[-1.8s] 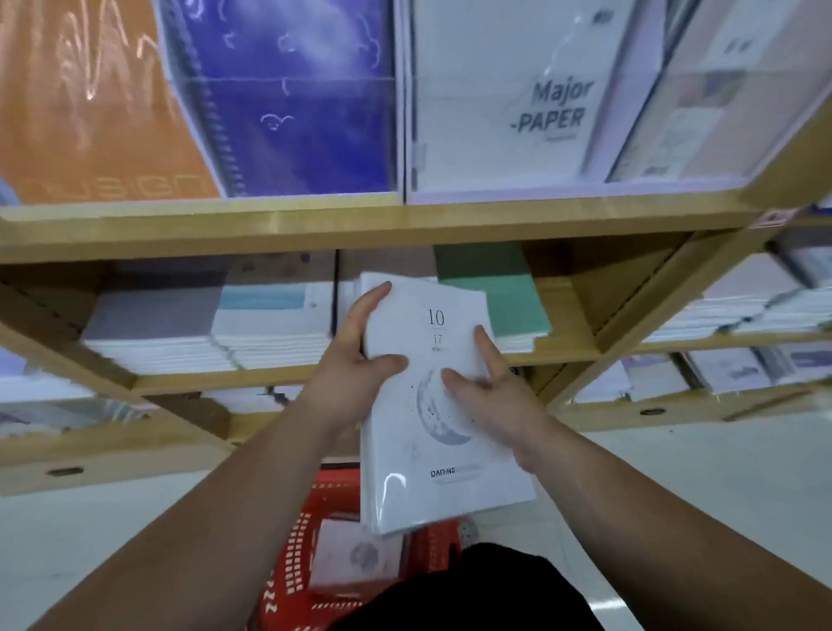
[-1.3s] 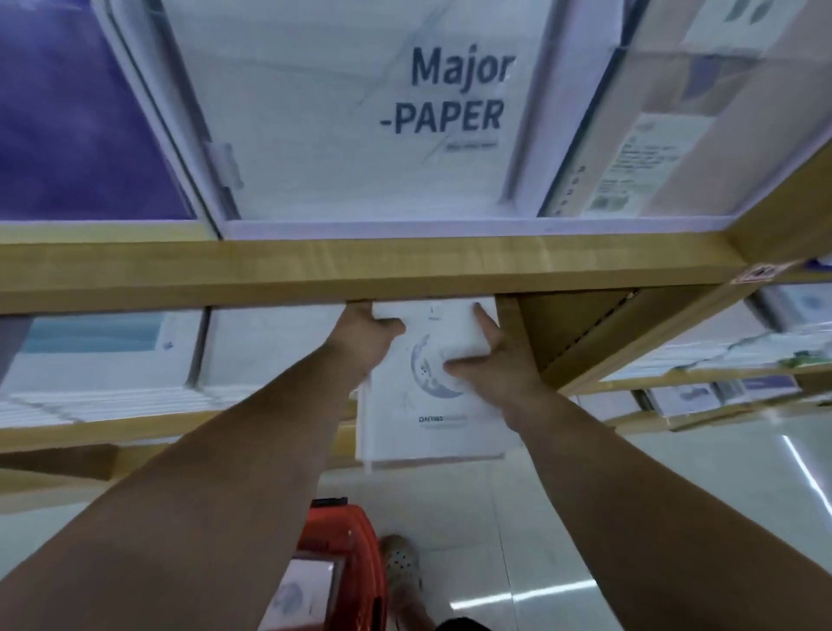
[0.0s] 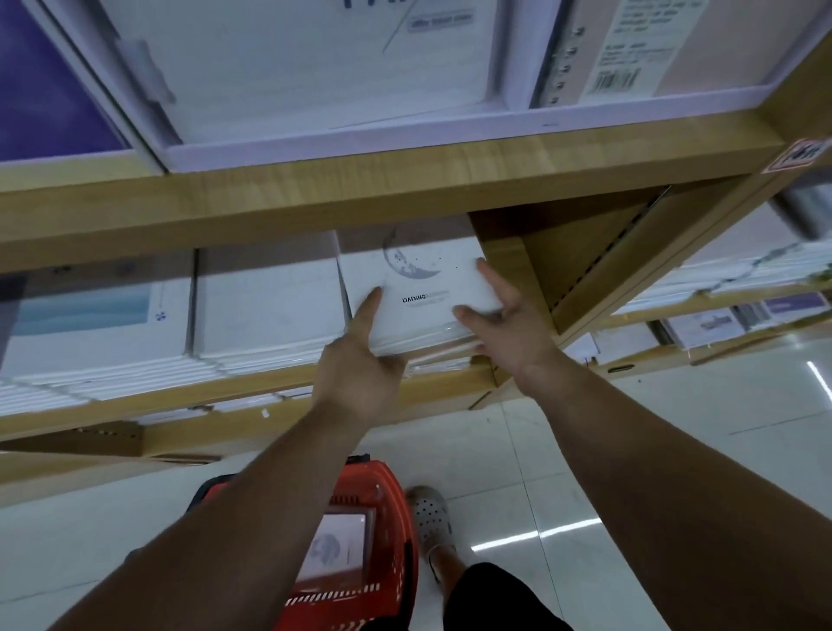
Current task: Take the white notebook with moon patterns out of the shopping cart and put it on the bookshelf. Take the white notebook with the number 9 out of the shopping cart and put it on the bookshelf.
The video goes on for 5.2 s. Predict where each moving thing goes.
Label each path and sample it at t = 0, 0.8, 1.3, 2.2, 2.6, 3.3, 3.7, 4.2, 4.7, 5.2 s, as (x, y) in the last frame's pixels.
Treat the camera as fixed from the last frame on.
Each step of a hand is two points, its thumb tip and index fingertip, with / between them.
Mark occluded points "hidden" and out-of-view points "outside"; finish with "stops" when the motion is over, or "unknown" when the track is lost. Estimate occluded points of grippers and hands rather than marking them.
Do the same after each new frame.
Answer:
white notebook stack with crescent moon cover: (411, 264) (409, 251) (408, 248) (417, 244) stops
white notebook with number 9: (330, 546) (330, 546) (330, 546) (330, 546) (330, 546) (321, 545) (319, 537) (319, 538) (321, 537) (314, 541)
left hand: (400, 348)/(372, 281) (412, 325)/(367, 279) (352, 310)/(335, 269) (213, 570)/(203, 554) (280, 574)/(264, 569) (305, 556)/(280, 560) (301, 553)/(266, 573) (307, 547)/(271, 572) (296, 545)/(268, 567) (279, 551)/(239, 553)
right hand: (454, 307)/(475, 256) (422, 315)/(473, 262) (440, 312)/(471, 263) (289, 525)/(286, 494) (302, 532)/(299, 513) (321, 534)/(305, 513) (322, 524)/(306, 500) (323, 527)/(303, 499) (322, 525)/(306, 496) (301, 532)/(303, 503)

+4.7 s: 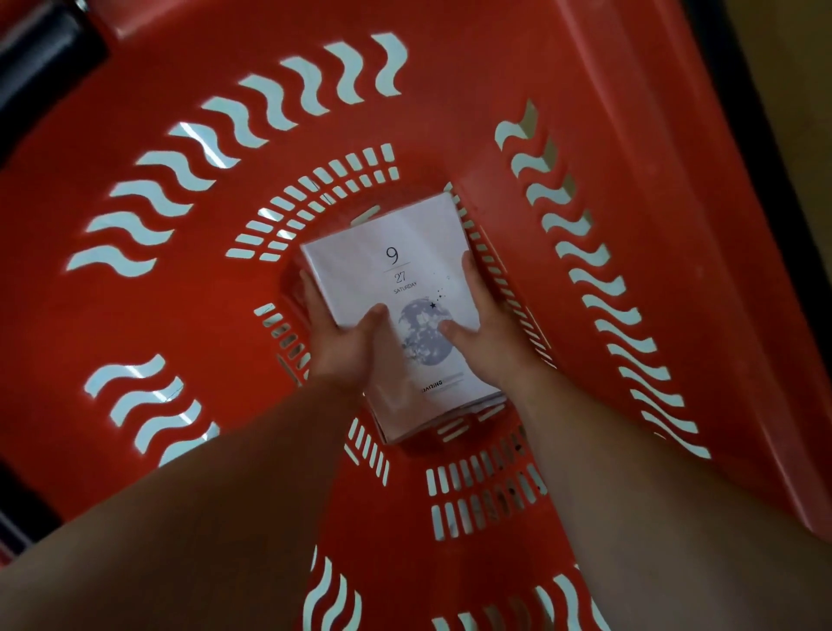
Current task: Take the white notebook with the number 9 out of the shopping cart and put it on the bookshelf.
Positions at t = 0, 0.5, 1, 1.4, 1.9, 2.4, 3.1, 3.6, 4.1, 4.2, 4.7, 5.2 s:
white notebook with number 9: (410, 317) (417, 338) hidden hidden hidden hidden hidden hidden hidden hidden hidden hidden
left hand: (385, 297)/(313, 262) (377, 301)/(313, 196) unknown
right hand: (440, 318)/(472, 249) (427, 307)/(469, 259) unknown

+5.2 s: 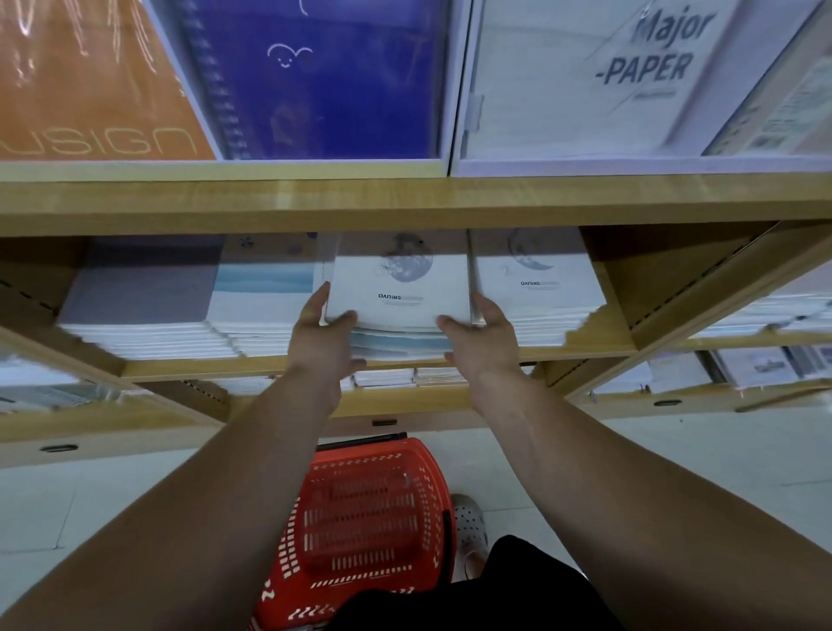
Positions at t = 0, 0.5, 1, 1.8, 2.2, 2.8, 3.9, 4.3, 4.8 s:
white notebook with number 9: (403, 264) (410, 252) (398, 256) (188, 286) (203, 267) (203, 267) (208, 280) (244, 268) (267, 265)
dark green notebook: hidden hidden hidden (397, 267) (404, 265) (305, 286) (132, 282) (131, 277) (141, 274)
light blue notebook: (400, 342) (421, 315) hidden hidden hidden (426, 270) stops
left hand: (353, 314)/(341, 285) (375, 294)/(366, 280) (365, 275)/(351, 269) (219, 312)/(210, 296) (353, 287)/(351, 263) (241, 323)/(229, 283) (184, 329)/(212, 295) (178, 322)/(200, 285) (207, 330)/(205, 263)
right hand: (438, 315)/(466, 294) (456, 289)/(473, 282) (448, 283)/(472, 276) (366, 313)/(395, 281) (414, 308)/(438, 289) (336, 320)/(363, 291) (219, 344)/(244, 316) (246, 331)/(267, 298) (212, 326)/(226, 275)

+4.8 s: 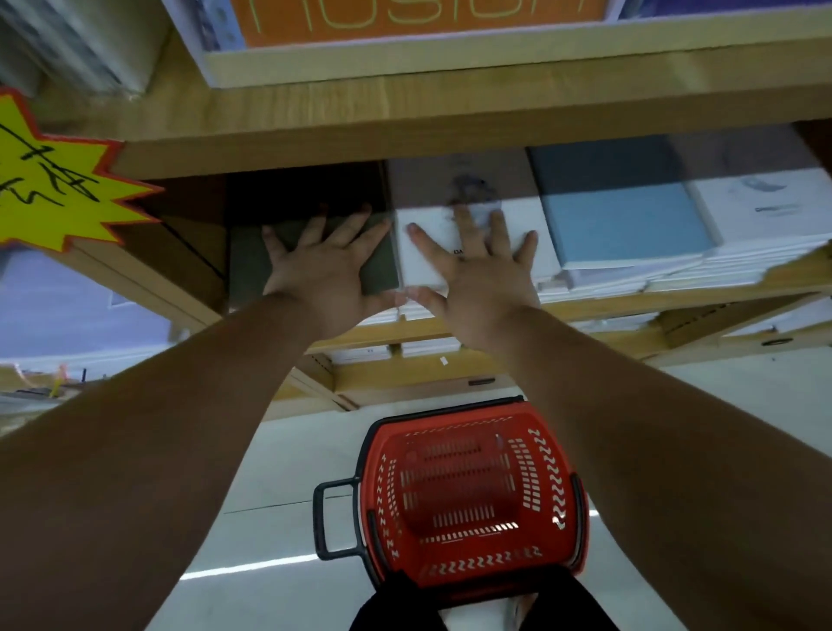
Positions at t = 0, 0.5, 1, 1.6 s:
light blue notebook: (619, 200) (619, 200) (618, 192) (630, 186)
left hand: (408, 291)/(384, 213) (436, 312)/(429, 215) (483, 349)/(485, 259) (522, 354)/(510, 262)
right hand: (409, 285)/(414, 225) (453, 278)/(472, 210) (541, 313)/(590, 230) (527, 362)/(570, 268)

